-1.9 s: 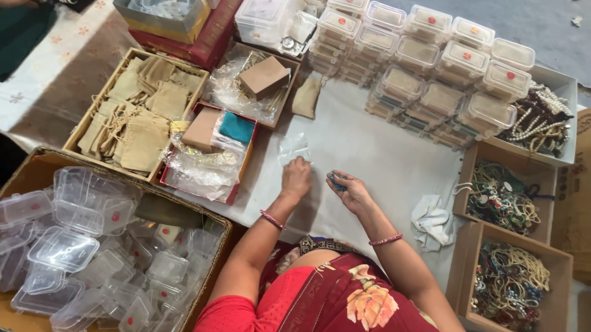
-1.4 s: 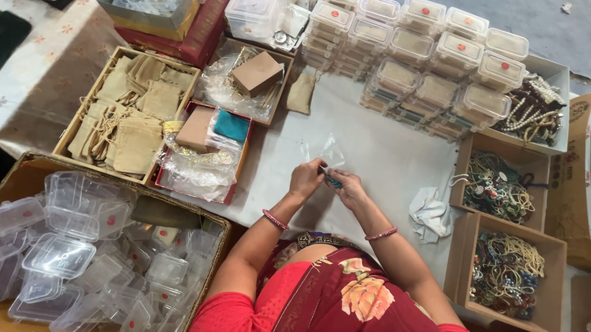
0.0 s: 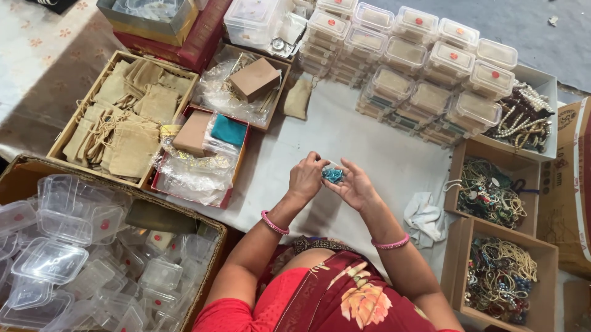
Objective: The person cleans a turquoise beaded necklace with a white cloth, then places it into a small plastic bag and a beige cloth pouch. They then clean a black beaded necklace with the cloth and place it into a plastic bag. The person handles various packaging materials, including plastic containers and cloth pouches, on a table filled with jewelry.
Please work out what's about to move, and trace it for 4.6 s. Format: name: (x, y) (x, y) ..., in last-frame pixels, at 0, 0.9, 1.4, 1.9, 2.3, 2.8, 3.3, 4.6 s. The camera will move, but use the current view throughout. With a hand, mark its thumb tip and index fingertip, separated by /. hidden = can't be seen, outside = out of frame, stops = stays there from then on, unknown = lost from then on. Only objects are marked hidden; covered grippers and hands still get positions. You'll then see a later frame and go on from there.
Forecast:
turquoise beaded necklace: (332, 174) (326, 177) (328, 177) (331, 178) (331, 178) (331, 178) (331, 180) (313, 178)
small clear plastic bag: (331, 172) (332, 176) (338, 172) (321, 182) (321, 185) (323, 183) (326, 180) (312, 180)
white cleaning cloth: (425, 219) (425, 219) (425, 219) (416, 211) (418, 209) (397, 193) stops
left hand: (319, 174)/(328, 162) (320, 174)/(331, 168) (329, 176)/(324, 171) (299, 189)/(308, 180) (279, 171)/(281, 162) (183, 146)/(178, 141) (185, 134)/(184, 130) (298, 178)/(303, 165)
right hand: (345, 159)/(333, 167) (345, 174)/(344, 166) (343, 182)/(348, 180) (411, 219)/(415, 201) (383, 192)/(393, 172) (318, 206)/(324, 181) (326, 202)/(321, 183) (328, 186)/(327, 171)

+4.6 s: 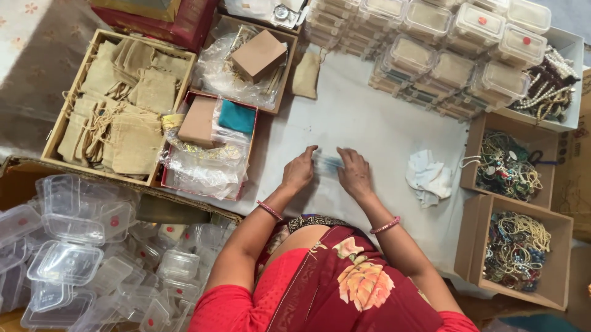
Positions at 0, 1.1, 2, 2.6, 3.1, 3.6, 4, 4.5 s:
turquoise beaded necklace: (331, 164) (338, 189) (345, 191) hidden hidden hidden hidden hidden
small clear plastic bag: (328, 165) (337, 184) (345, 182) (321, 170) (324, 164) (332, 172) (334, 165) (310, 164)
left hand: (310, 161)/(314, 146) (156, 122)/(150, 125) (306, 157)/(303, 155) (314, 156)/(313, 157) (315, 162)/(324, 153) (325, 173)/(336, 161) (320, 171)/(330, 159) (306, 158)/(299, 146)
right hand: (342, 168)/(341, 153) (340, 183)/(344, 179) (347, 181)/(349, 177) (334, 178)/(328, 171) (331, 171)/(327, 164) (335, 164)/(341, 161) (329, 169)/(339, 159) (318, 170)/(320, 164)

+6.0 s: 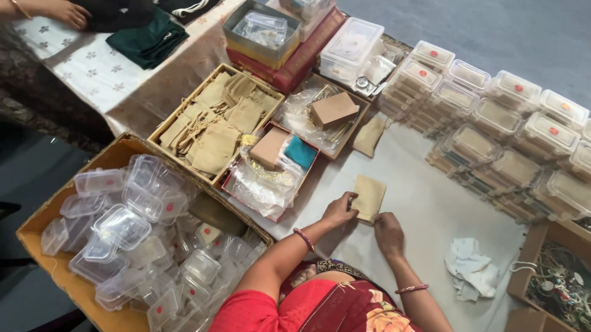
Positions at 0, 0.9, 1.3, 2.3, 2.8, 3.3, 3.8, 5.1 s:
beige drawstring pouch: (368, 198) (367, 195) (366, 195) (372, 197) (376, 205) (374, 202) (371, 200) (356, 215)
left hand: (357, 211)/(354, 194) (356, 203)/(359, 199) (353, 207)/(354, 205) (349, 217)/(356, 212) (367, 199)/(366, 198) (365, 199)/(367, 194) (364, 202)/(373, 187) (365, 202)/(360, 199)
right hand: (377, 221)/(376, 218) (374, 213)/(369, 210) (370, 209)/(369, 208) (367, 225)/(363, 214) (378, 205)/(377, 204) (374, 206)/(375, 201) (369, 206)/(371, 194) (364, 214)/(361, 211)

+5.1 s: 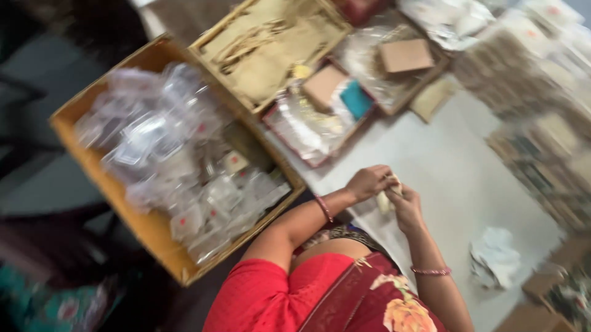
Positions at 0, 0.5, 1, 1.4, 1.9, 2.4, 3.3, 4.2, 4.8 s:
beige drawstring pouch: (389, 194) (429, 187) (429, 189) (434, 198) (509, 195) (518, 192) stops
white cleaning cloth: (495, 257) (495, 257) (495, 257) (495, 257) (495, 257) (495, 257) (408, 159) (422, 153) (428, 156)
clear plastic container with red sticker: (222, 194) (220, 190) (219, 188) (205, 156) (412, 160) (409, 176) (404, 167) (397, 168) (399, 170)
left hand: (397, 180)/(390, 176) (224, 144)/(210, 139) (235, 188)/(235, 179) (205, 163)/(193, 161) (397, 165)/(404, 155) (403, 175)/(409, 164) (378, 169)/(394, 141) (388, 184)/(396, 144) (388, 184)/(397, 144)
right hand: (389, 192)/(386, 187) (435, 182)/(432, 176) (436, 184)/(433, 178) (438, 195)/(433, 191) (501, 201)/(507, 194) (470, 216)/(498, 216) (380, 170)/(393, 158) (407, 174)/(409, 160) (407, 177)/(410, 161)

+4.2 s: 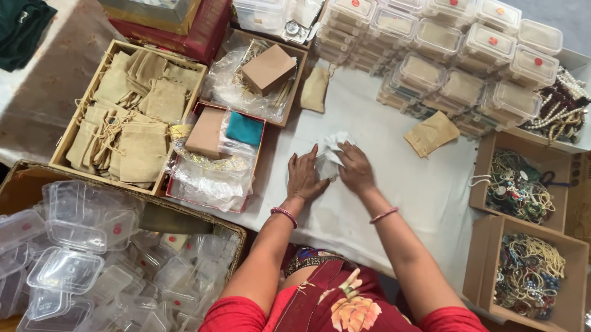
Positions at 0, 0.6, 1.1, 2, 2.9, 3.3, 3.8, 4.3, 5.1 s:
white cleaning cloth: (332, 152) (339, 152) (336, 162) (332, 156) (340, 130) (329, 150) (327, 157) (336, 176) (338, 176)
clear plastic container with red sticker: (329, 164) (331, 165) (333, 166) (334, 163) (336, 165) (338, 168) (336, 163) (341, 160) (340, 162)
left hand: (329, 181)/(314, 144) (330, 182)/(315, 145) (330, 182)/(319, 146) (324, 180)/(317, 142) (328, 187)/(316, 148) (330, 187)/(324, 161) (329, 187)/(317, 147) (331, 187)/(321, 149) (329, 189)/(326, 157)
right hand: (339, 165)/(334, 152) (341, 167)/(335, 153) (348, 173)/(341, 160) (326, 185)/(321, 167) (344, 138)/(341, 122) (341, 158)/(334, 141) (332, 156)/(325, 145) (341, 184)/(336, 170) (331, 178)/(338, 174)

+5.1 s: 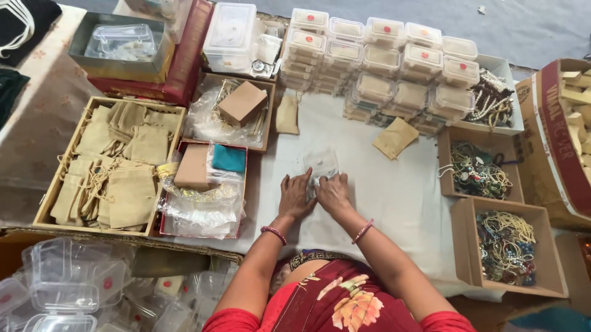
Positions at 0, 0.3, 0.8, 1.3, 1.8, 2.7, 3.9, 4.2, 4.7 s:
white cleaning cloth: (323, 180) (317, 181) (355, 180) (383, 167) (349, 181) (336, 172) (336, 168) (341, 186) (339, 201)
clear plastic container with red sticker: (322, 169) (326, 169) (346, 190) (364, 177) (341, 189) (352, 190) (354, 182) (351, 179) (346, 183)
left hand: (317, 196)/(308, 166) (317, 200)/(310, 168) (326, 202)/(327, 183) (343, 170)/(360, 166) (324, 177)/(337, 178) (321, 180)/(336, 177) (304, 172)/(335, 171) (320, 175)/(337, 176) (323, 179)/(329, 174)
right hand: (316, 186)/(322, 181) (312, 181)/(316, 179) (364, 162)/(351, 166) (388, 169)/(382, 163) (345, 193)/(340, 175) (320, 195)/(324, 175) (320, 190)/(326, 164) (342, 219)/(335, 193) (346, 211)/(344, 190)

